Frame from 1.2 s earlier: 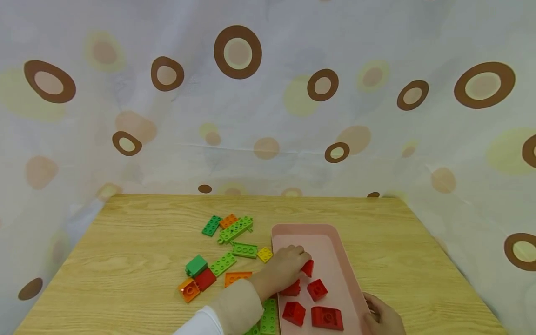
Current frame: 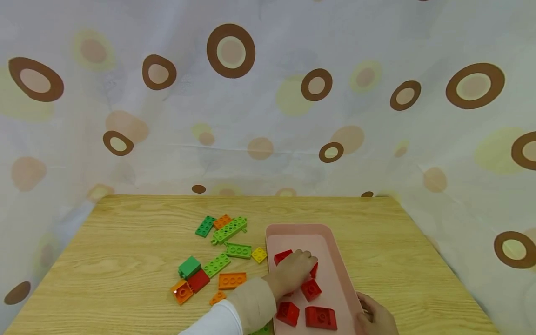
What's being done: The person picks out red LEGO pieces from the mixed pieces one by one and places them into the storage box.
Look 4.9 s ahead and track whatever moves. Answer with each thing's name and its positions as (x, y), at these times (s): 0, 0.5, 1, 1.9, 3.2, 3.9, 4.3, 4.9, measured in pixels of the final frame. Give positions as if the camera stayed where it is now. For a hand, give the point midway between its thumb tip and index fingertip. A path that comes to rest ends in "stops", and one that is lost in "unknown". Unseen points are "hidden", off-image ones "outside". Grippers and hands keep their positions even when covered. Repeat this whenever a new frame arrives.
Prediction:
red square LEGO brick: (263, 289) (263, 289) (263, 289) (263, 289) (262, 285) (258, 261) (275, 261) (309, 262)
left hand: (317, 267) (314, 272) (315, 267) (276, 266) (273, 281) (268, 257) (283, 255) (314, 259)

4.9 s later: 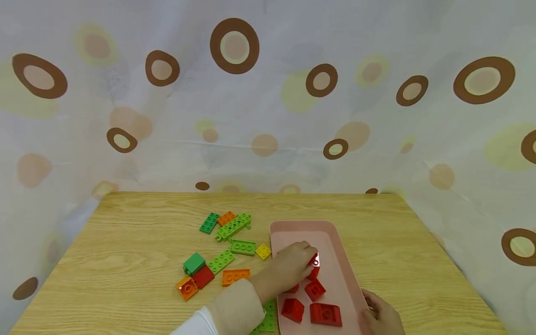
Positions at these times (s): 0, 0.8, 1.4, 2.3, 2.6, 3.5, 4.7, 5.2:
red square LEGO brick: (313, 260) (342, 281) (339, 296) stops
red square LEGO brick: (203, 276) (203, 276) (203, 276) (203, 276) (203, 276) (203, 276) (207, 278) (225, 273)
left hand: (319, 257) (344, 277) (342, 293) (339, 283) (313, 280) (256, 273) (222, 273) (239, 268)

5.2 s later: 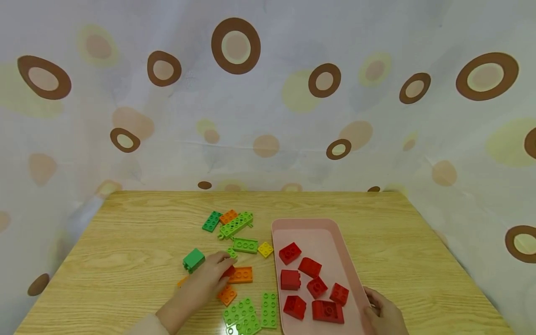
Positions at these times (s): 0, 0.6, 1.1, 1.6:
red square LEGO brick: (228, 271) (278, 254) (312, 252) hidden
left hand: (242, 266) (289, 251) (319, 248) (334, 251)

